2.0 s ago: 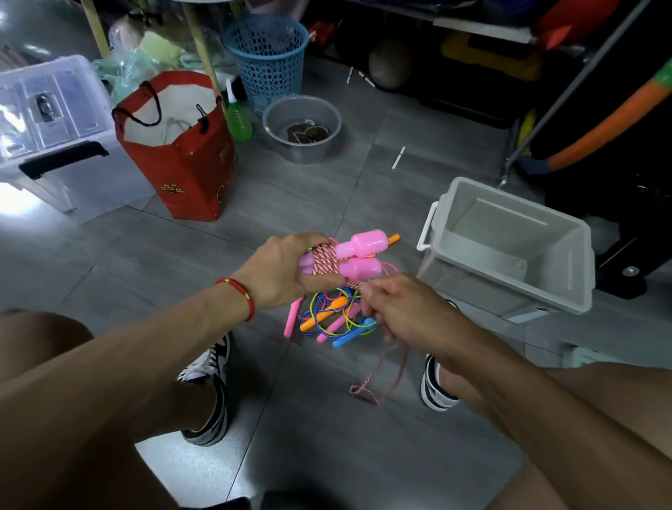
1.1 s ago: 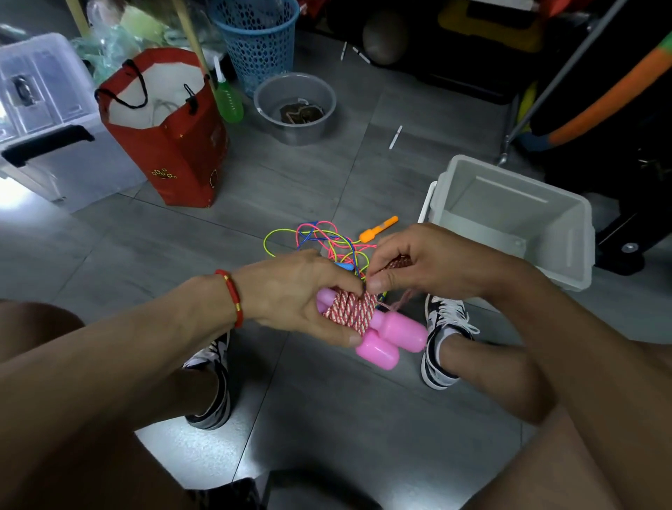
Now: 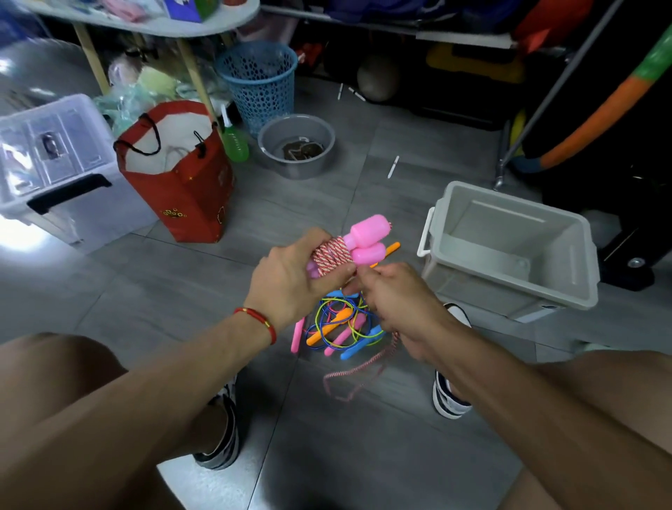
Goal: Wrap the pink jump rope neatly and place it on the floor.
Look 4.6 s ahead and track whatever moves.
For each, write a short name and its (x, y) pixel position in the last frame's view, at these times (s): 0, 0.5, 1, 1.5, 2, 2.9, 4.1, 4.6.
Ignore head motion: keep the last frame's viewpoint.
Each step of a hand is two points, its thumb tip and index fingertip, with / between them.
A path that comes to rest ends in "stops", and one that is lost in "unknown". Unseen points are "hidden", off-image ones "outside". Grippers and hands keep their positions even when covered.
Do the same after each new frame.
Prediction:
pink jump rope with striped cord: (338, 252) (355, 233) (353, 231) (350, 224) (338, 235) (358, 337) (340, 255) (367, 247)
left hand: (354, 265)/(328, 250) (364, 257)/(348, 229) (350, 232)/(361, 245) (349, 228)/(360, 218) (344, 258)/(328, 258) (352, 350)/(348, 326) (345, 273)/(342, 262) (363, 277)/(360, 232)
right hand: (361, 267)/(351, 291) (358, 211)/(357, 258) (355, 229)/(357, 245) (367, 226)/(368, 238) (362, 254)/(355, 277) (357, 321)/(362, 306) (361, 284)/(361, 320) (363, 242)/(378, 291)

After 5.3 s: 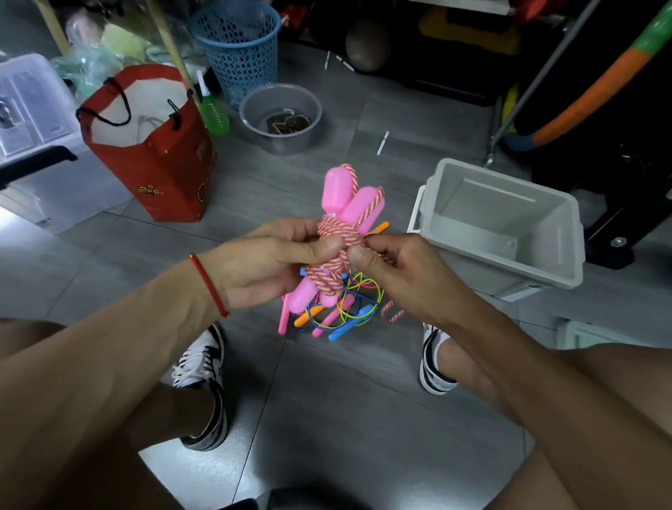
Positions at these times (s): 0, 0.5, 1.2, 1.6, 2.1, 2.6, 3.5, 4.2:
pink jump rope with striped cord: (336, 240) (328, 233) (342, 250) (338, 244) (330, 230) (334, 237) (339, 239) (313, 230)
left hand: (343, 247)/(360, 249) (348, 244)/(336, 230) (334, 255)/(357, 257) (352, 254)/(351, 245) (350, 239)/(357, 244) (343, 250)/(344, 243) (350, 234)/(351, 244) (343, 225)/(340, 240)
right hand: (348, 242)/(352, 270) (353, 243)/(370, 267) (354, 264)/(356, 284) (350, 252)/(367, 268) (325, 258)/(340, 269) (330, 262)/(369, 258) (342, 260)/(367, 265) (343, 251)/(354, 266)

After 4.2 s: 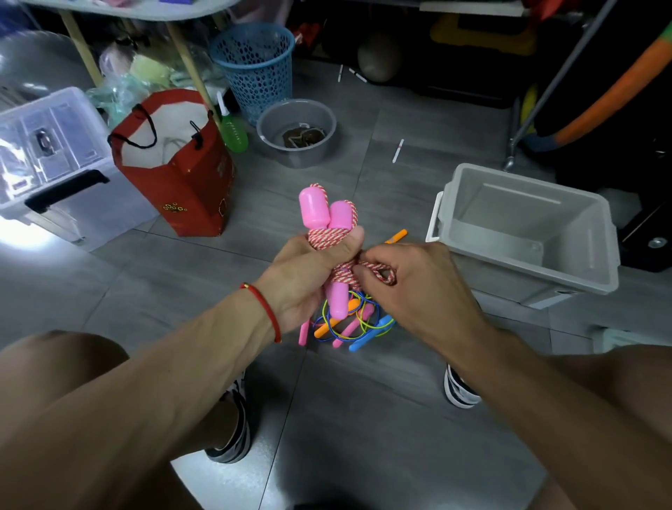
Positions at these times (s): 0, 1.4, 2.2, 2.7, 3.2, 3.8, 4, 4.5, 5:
pink jump rope with striped cord: (331, 242) (323, 250) (347, 246) (346, 234) (353, 217) (396, 208) (405, 213) (381, 213) (388, 219)
left hand: (361, 236)/(358, 251) (342, 248)/(341, 267) (352, 256)/(364, 262) (355, 246)/(356, 247) (347, 215)/(358, 220) (384, 219)/(393, 209) (405, 223)/(404, 219) (380, 211)/(380, 217) (389, 228)/(391, 215)
right hand: (361, 263)/(373, 277) (359, 285)/(352, 273) (364, 253)/(370, 245) (377, 250)/(376, 248) (407, 256)/(408, 255) (405, 242)/(417, 241) (410, 247)/(420, 245) (421, 246)/(417, 245) (411, 243)/(413, 267)

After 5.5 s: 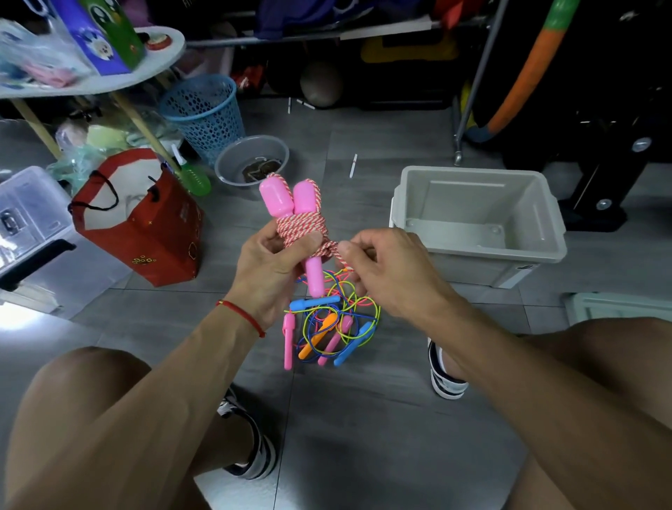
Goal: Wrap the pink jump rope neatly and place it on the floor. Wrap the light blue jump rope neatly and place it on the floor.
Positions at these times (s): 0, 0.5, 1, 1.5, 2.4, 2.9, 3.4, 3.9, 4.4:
pink jump rope with striped cord: (303, 230) (292, 219) (312, 225) (416, 198) (559, 413) (561, 393) hidden hidden hidden
light blue jump rope: (329, 321) (329, 321) (329, 321) (329, 321) (329, 321) (329, 321) (329, 321) (319, 281) (306, 281)
left hand: (319, 237)/(315, 224) (301, 218)/(313, 218) (318, 225)/(324, 217) (405, 210)/(406, 193) (566, 316)/(581, 304) (569, 278)/(573, 275) (343, 261)/(342, 255) (311, 273)/(311, 267) (291, 266)/(282, 265)
right hand: (343, 240)/(349, 266) (343, 236)/(358, 252) (341, 262)/(343, 270) (403, 191)/(408, 190) (553, 407)/(546, 415) (540, 327)/(539, 323) (386, 283)/(386, 283) (342, 311)/(340, 301) (331, 291)/(323, 289)

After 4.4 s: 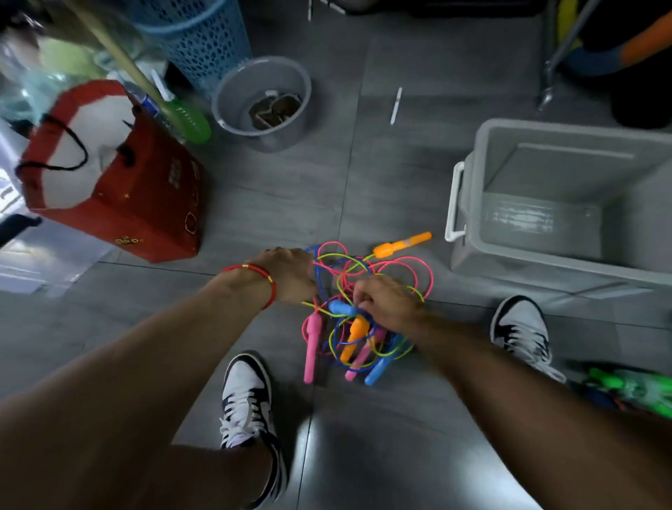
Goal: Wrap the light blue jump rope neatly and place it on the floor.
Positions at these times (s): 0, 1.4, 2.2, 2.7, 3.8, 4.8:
light blue jump rope: (340, 309) (365, 321) (381, 322) (343, 233) (345, 244) (305, 254)
orange jump rope with yellow cord: (356, 336) (356, 336) (356, 336) (356, 336) (406, 326) (336, 330)
pink jump rope with plain pink cord: (313, 345) (313, 345) (313, 345) (313, 345) (357, 320) (365, 336)
left hand: (319, 286)/(305, 276) (358, 291)/(360, 296) (428, 299)/(434, 294) (313, 155)/(325, 155) (287, 142)/(310, 158) (299, 177)/(295, 195)
right hand: (367, 303)/(358, 300) (353, 325)/(373, 340) (414, 196)/(399, 219) (407, 259)/(393, 264) (380, 256)/(402, 266) (335, 267)/(347, 264)

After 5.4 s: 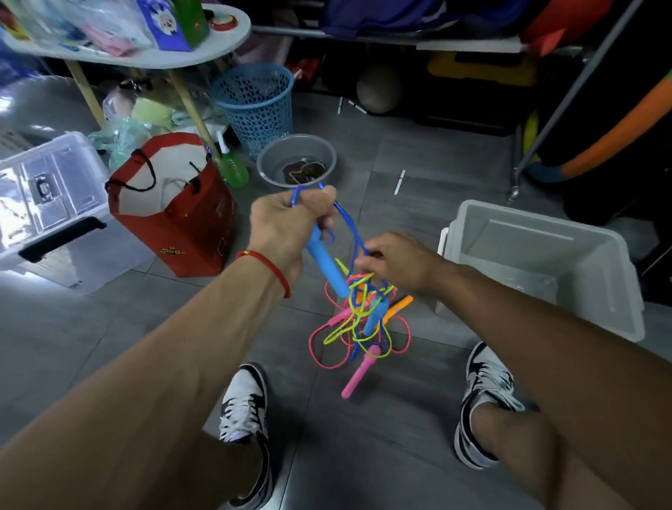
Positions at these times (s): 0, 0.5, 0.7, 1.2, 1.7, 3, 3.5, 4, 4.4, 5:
light blue jump rope: (341, 268) (345, 290) (349, 303) (362, 292) (354, 269) (370, 320) (379, 316) (380, 305) (388, 302) (391, 312)
orange jump rope with yellow cord: (365, 307) (381, 301) (387, 323) (404, 343) (432, 382) stops
pink jump rope with plain pink cord: (355, 342) (357, 341) (365, 351) (377, 352) (384, 367) stops
left hand: (333, 196)/(331, 205) (363, 253)/(367, 245) (382, 268)/(373, 264) (385, 246)/(387, 259) (334, 181)/(338, 197) (322, 379)/(320, 378) (413, 330)/(412, 340) (333, 193)/(350, 204) (391, 254)/(403, 262) (370, 222)/(377, 228)
right hand: (357, 261)/(374, 269) (356, 232)/(365, 236) (364, 211)/(377, 224) (394, 185)/(379, 196) (378, 249)/(379, 263) (384, 206)/(382, 224) (402, 194)/(387, 212) (395, 267)/(388, 274) (424, 193)/(404, 201) (390, 259)/(389, 271)

